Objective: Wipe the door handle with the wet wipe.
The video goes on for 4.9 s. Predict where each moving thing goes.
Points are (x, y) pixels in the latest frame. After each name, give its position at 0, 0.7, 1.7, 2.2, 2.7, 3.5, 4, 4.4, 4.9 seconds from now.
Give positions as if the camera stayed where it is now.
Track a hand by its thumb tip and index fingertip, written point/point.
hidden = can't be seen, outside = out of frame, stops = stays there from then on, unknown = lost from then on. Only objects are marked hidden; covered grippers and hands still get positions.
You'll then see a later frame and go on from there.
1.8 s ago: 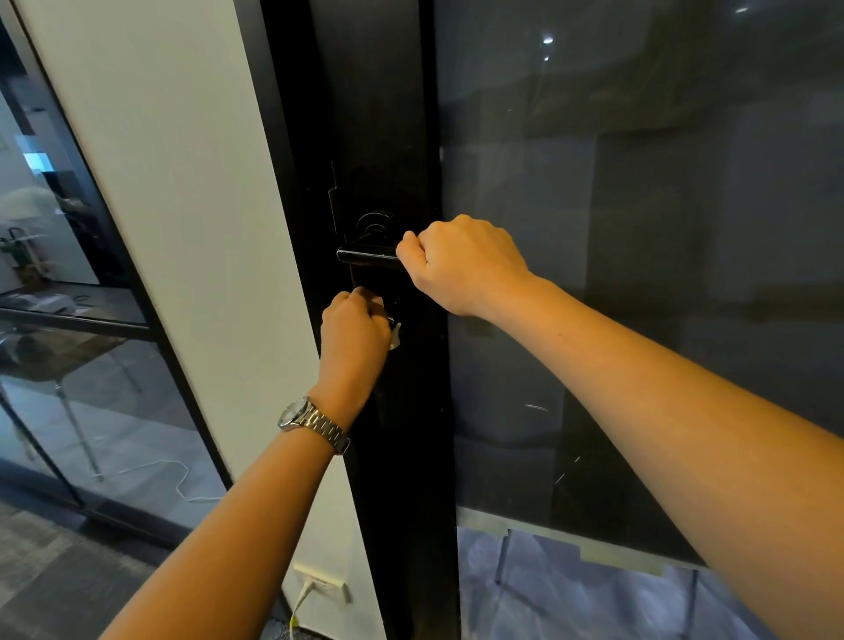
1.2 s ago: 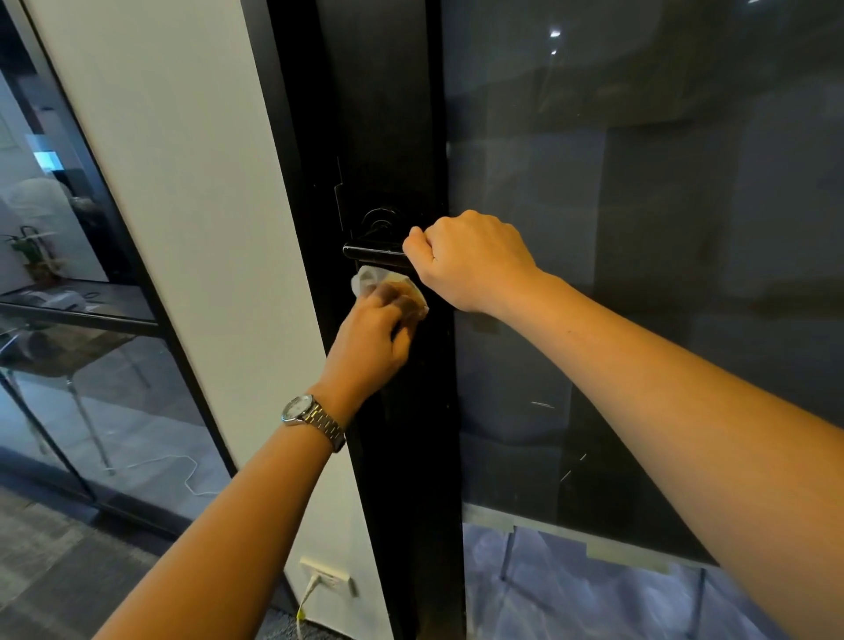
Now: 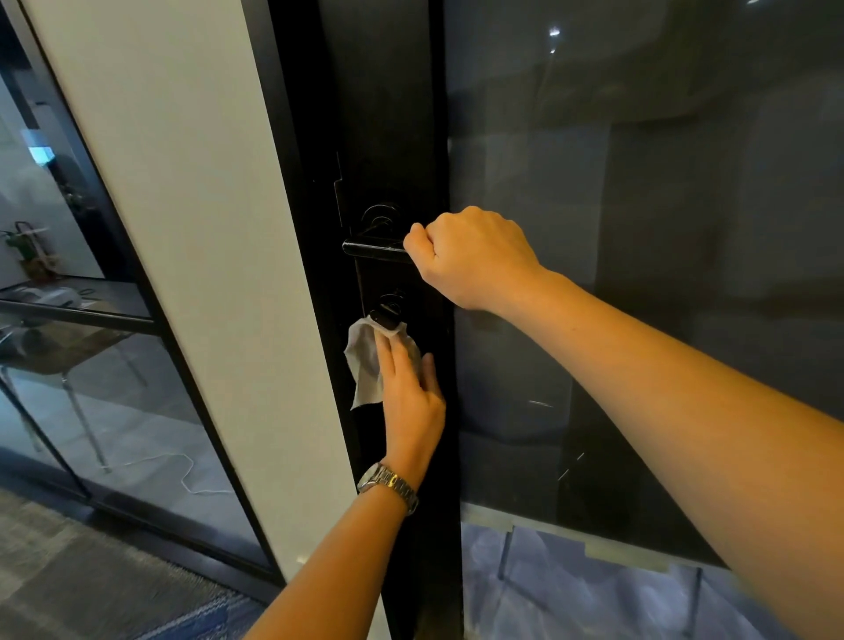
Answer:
white wet wipe: (374, 354) (388, 358) (394, 294) (381, 294) (397, 276) (383, 300) (381, 329) (410, 374) (427, 353)
left hand: (429, 354)/(397, 314) (434, 371)/(403, 331) (404, 312)/(402, 293) (407, 324)/(403, 300) (419, 300)/(414, 292) (393, 284)/(364, 289) (416, 318)/(367, 307) (460, 380)/(429, 332) (488, 369)/(453, 316)

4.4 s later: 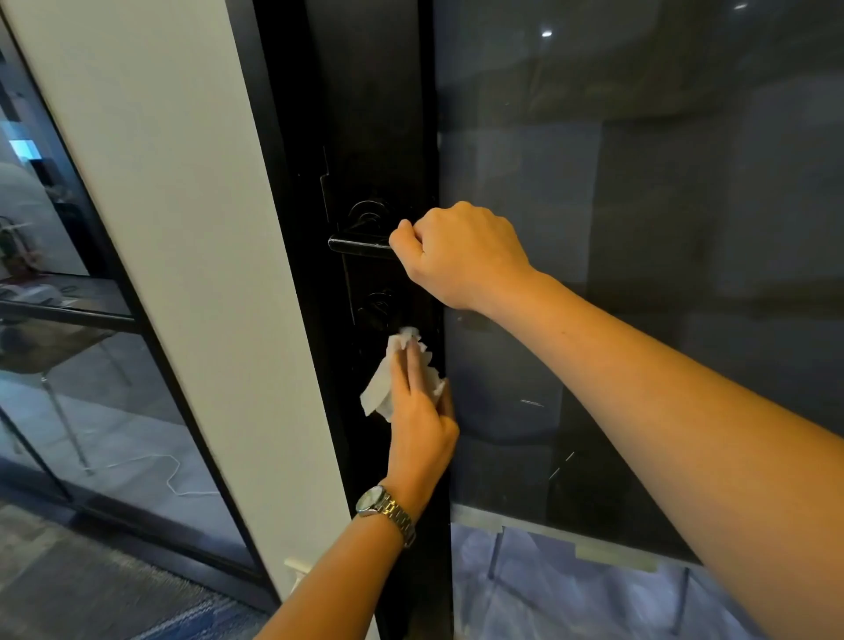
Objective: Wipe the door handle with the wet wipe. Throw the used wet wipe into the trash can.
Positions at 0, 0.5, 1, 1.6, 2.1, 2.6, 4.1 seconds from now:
white wet wipe: (398, 375) (415, 353) (371, 344) (329, 261) (352, 276) (346, 226) (382, 224)
left hand: (449, 381)/(417, 332) (477, 369)/(442, 316) (387, 350)/(361, 318) (380, 252)/(360, 230) (354, 289)/(352, 271) (331, 184)/(362, 195) (386, 220)/(409, 219)
right hand: (400, 213)/(440, 271) (398, 215)/(438, 272) (398, 215)/(438, 271) (398, 213)/(432, 272) (399, 215)/(436, 273) (398, 213)/(439, 271) (438, 187)/(423, 232)

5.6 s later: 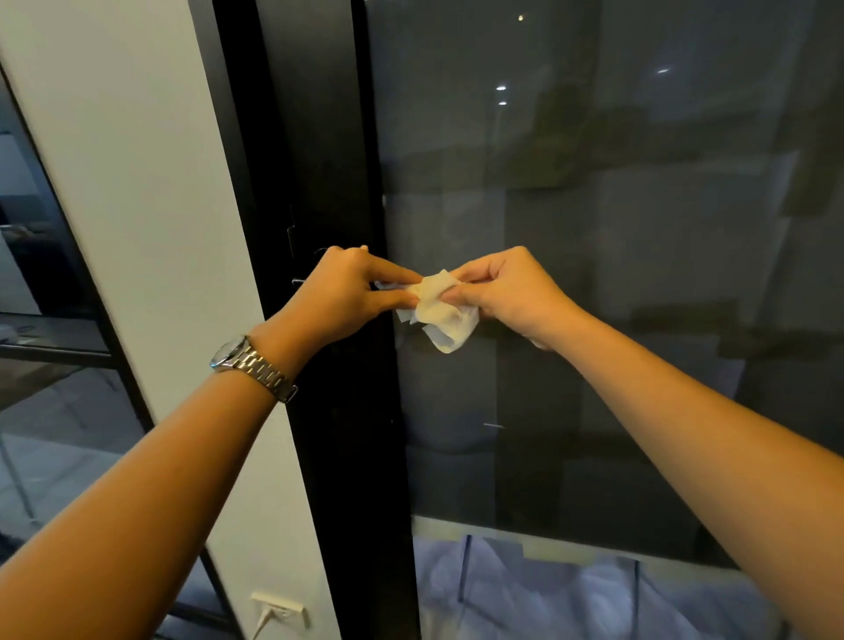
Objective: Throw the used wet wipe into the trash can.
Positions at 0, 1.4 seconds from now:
white wet wipe: (440, 309) (580, 615)
left hand: (421, 292)/(426, 274) (569, 589)/(567, 585)
right hand: (443, 299)/(431, 290) (589, 614)/(590, 610)

